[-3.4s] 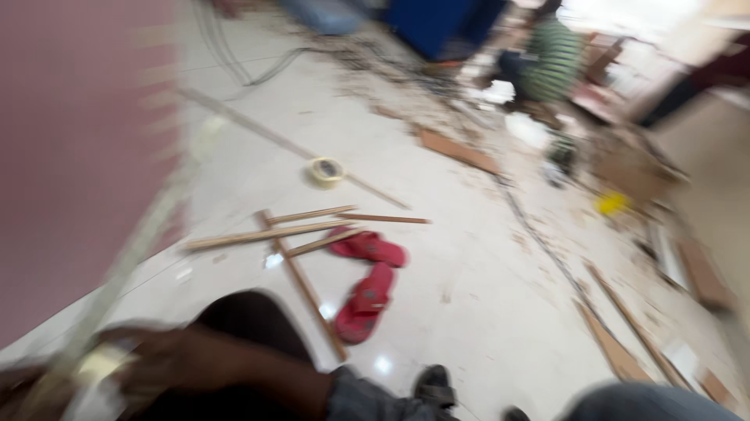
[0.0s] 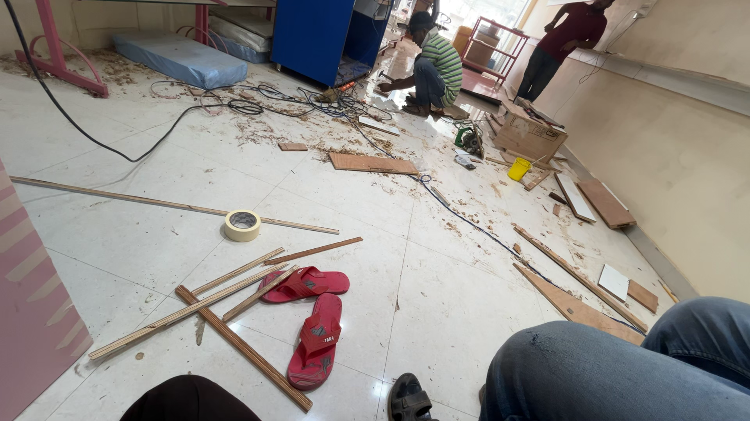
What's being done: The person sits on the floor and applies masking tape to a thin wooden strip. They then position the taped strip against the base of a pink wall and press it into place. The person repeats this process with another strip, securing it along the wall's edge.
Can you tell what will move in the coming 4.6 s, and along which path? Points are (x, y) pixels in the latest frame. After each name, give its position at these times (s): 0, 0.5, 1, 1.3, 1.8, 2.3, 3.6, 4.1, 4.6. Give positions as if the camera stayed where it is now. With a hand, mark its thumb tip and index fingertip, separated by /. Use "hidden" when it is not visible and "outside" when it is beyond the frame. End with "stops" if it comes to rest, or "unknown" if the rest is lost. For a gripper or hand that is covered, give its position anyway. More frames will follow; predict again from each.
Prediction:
thin wooden strip wrapped in masking tape: hidden hidden outside outside outside outside (3, 300) outside outside

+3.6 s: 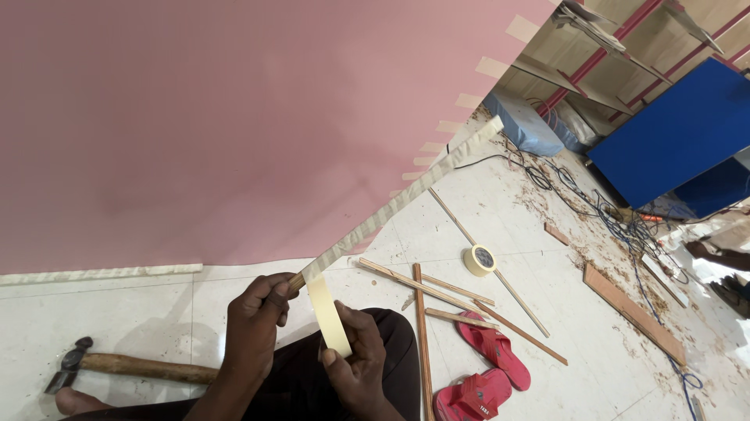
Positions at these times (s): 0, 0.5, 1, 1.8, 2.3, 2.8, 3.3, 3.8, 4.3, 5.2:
thin wooden strip wrapped in masking tape: (393, 207) (377, 171) (389, 179) (389, 173) (400, 182) (413, 192) (428, 203) (425, 193) (453, 218) (388, 208)
narrow roll of masking tape: (332, 322) (339, 306) (330, 316) (329, 311) (321, 309) (311, 307) (326, 325) (341, 325) (344, 317) (338, 311)
left hand: (286, 284)/(297, 281) (307, 299)/(311, 281) (294, 291)/(294, 286) (274, 288)/(285, 282) unknown

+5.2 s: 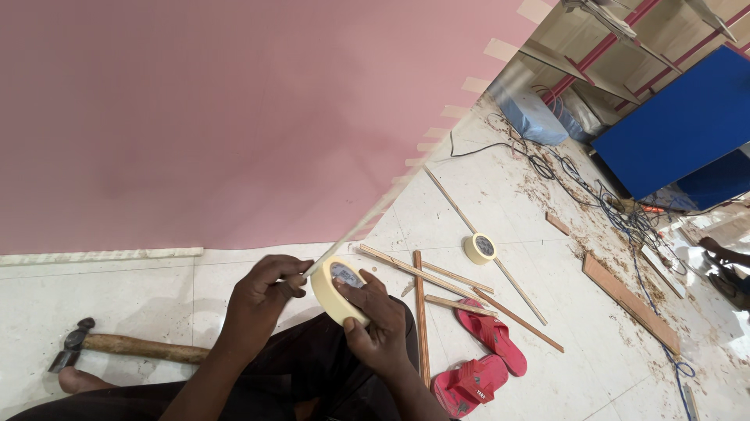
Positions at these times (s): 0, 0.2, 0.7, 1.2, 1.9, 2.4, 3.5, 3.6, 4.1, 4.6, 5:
thin wooden strip wrapped in masking tape: (393, 193) (404, 161) (385, 141) (339, 125) (185, 132) (195, 155) (98, 199) (106, 198) (142, 177) (119, 233) (125, 183)
narrow roll of masking tape: (342, 291) (340, 293) (341, 295) (339, 287) (328, 294) (354, 279) (289, 294) (310, 282) (312, 270) (276, 299) (311, 294)
left hand: (302, 279)/(309, 269) (303, 284)/(305, 272) (288, 275)/(293, 274) (292, 274)/(298, 260) (283, 265)/(276, 271) (293, 275)/(304, 282) (253, 246)/(255, 246) (260, 250)/(260, 249) (281, 265)/(290, 266) (267, 257)/(269, 252) (277, 264)/(274, 263)
right hand: (344, 316)/(340, 283) (338, 319)/(334, 285) (364, 316)/(346, 287) (348, 322)/(332, 292) (341, 320)/(323, 302) (385, 246)/(359, 267) (319, 289)/(321, 262) (348, 274)/(343, 248) (351, 246)/(323, 237) (283, 300)/(309, 262) (356, 260)/(330, 245)

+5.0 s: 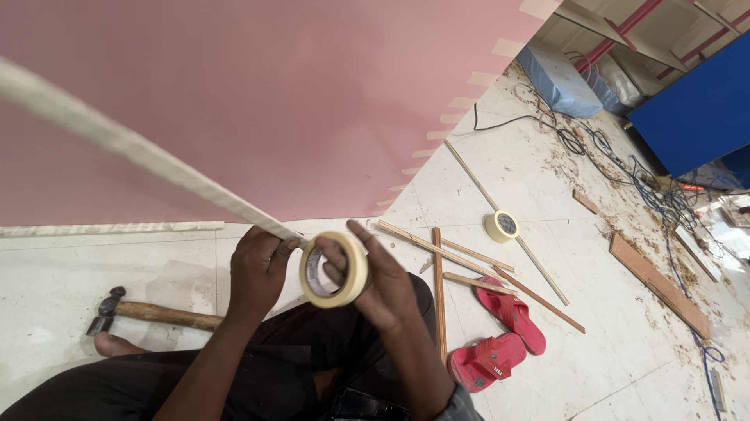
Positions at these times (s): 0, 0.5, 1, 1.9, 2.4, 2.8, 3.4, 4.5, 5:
thin wooden strip wrapped in masking tape: (152, 159) (201, 162) (159, 205) (210, 118) (257, 122) (333, 133) (354, 180) (246, 212) (195, 264)
narrow roll of masking tape: (333, 269) (345, 244) (314, 253) (317, 273) (346, 263) (340, 267) (307, 297) (343, 279) (465, 277)
left hand: (299, 239)/(297, 239) (306, 241)/(313, 249) (289, 232)/(301, 234) (291, 234)/(290, 233) (314, 265)/(303, 250) (306, 272)/(296, 261) (299, 282)/(290, 268) (296, 261)/(290, 260) (218, 273)/(217, 280)
right hand: (378, 236)/(352, 222) (389, 222)/(350, 214) (314, 263)/(343, 228) (346, 242)/(333, 241) (373, 232)/(350, 233) (347, 237)/(347, 232) (302, 284)/(302, 271) (347, 250)/(340, 249) (474, 273)/(463, 264)

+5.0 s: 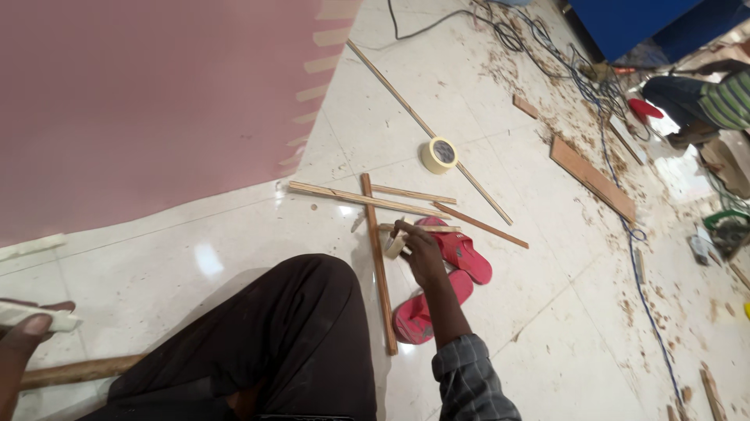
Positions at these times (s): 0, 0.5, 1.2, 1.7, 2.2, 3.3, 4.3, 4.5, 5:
thin wooden strip wrapped in masking tape: (14, 313) (36, 314) (175, 217) (199, 188) (235, 152) (157, 260) (166, 178) (147, 165) (143, 88)
narrow roll of masking tape: (398, 242) (406, 258) (400, 261) stops
thick pale wooden stick: (366, 200) (366, 200) (426, 184) (401, 187) stops
left hand: (55, 317)/(67, 318) (87, 316)/(91, 317) (48, 329)/(53, 310) outside/(8, 269) outside/(22, 254) (77, 306)/(81, 298) (17, 311)/(9, 304) (7, 302)/outside outside
right hand: (408, 235)/(396, 226) (406, 262)/(391, 239) (369, 208)/(370, 205) (174, 251)/(130, 234) (128, 303)/(92, 282) (335, 195)/(340, 170) (170, 223)/(154, 219) (197, 204)/(184, 204) (104, 191)/(47, 195)

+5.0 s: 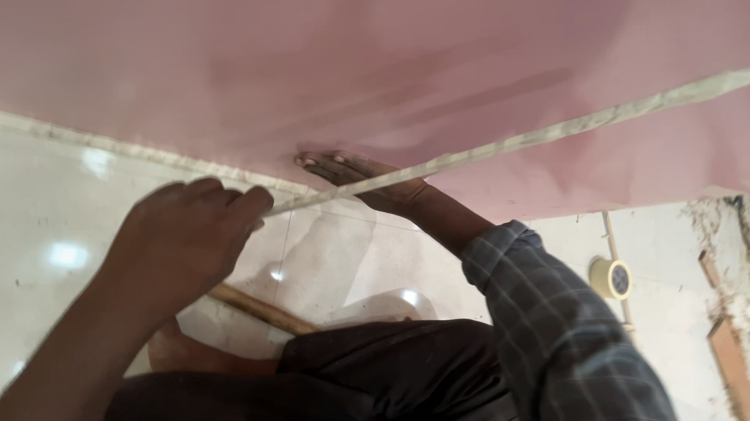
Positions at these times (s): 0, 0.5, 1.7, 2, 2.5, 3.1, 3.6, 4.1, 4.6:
thin wooden strip wrapped in masking tape: (492, 150) (401, 182) (381, 178) (361, 183) (341, 210) (354, 154) (356, 205) (360, 218) (434, 250)
left hand: (256, 227)/(261, 206) (238, 214)/(247, 198) (221, 201)/(232, 189) (212, 212)/(223, 201) (202, 221)/(216, 208) (174, 193)/(180, 186) (208, 215)/(226, 201) (245, 224)/(251, 218) (315, 243)/(314, 246)
right hand: (333, 176)/(302, 164) (356, 171)/(317, 177) (369, 195)/(357, 188) (374, 181)/(353, 153) (479, 219)/(436, 209) (304, 189)/(272, 165) (353, 197)/(326, 196) (501, 270)/(498, 266) (453, 257)/(444, 254)

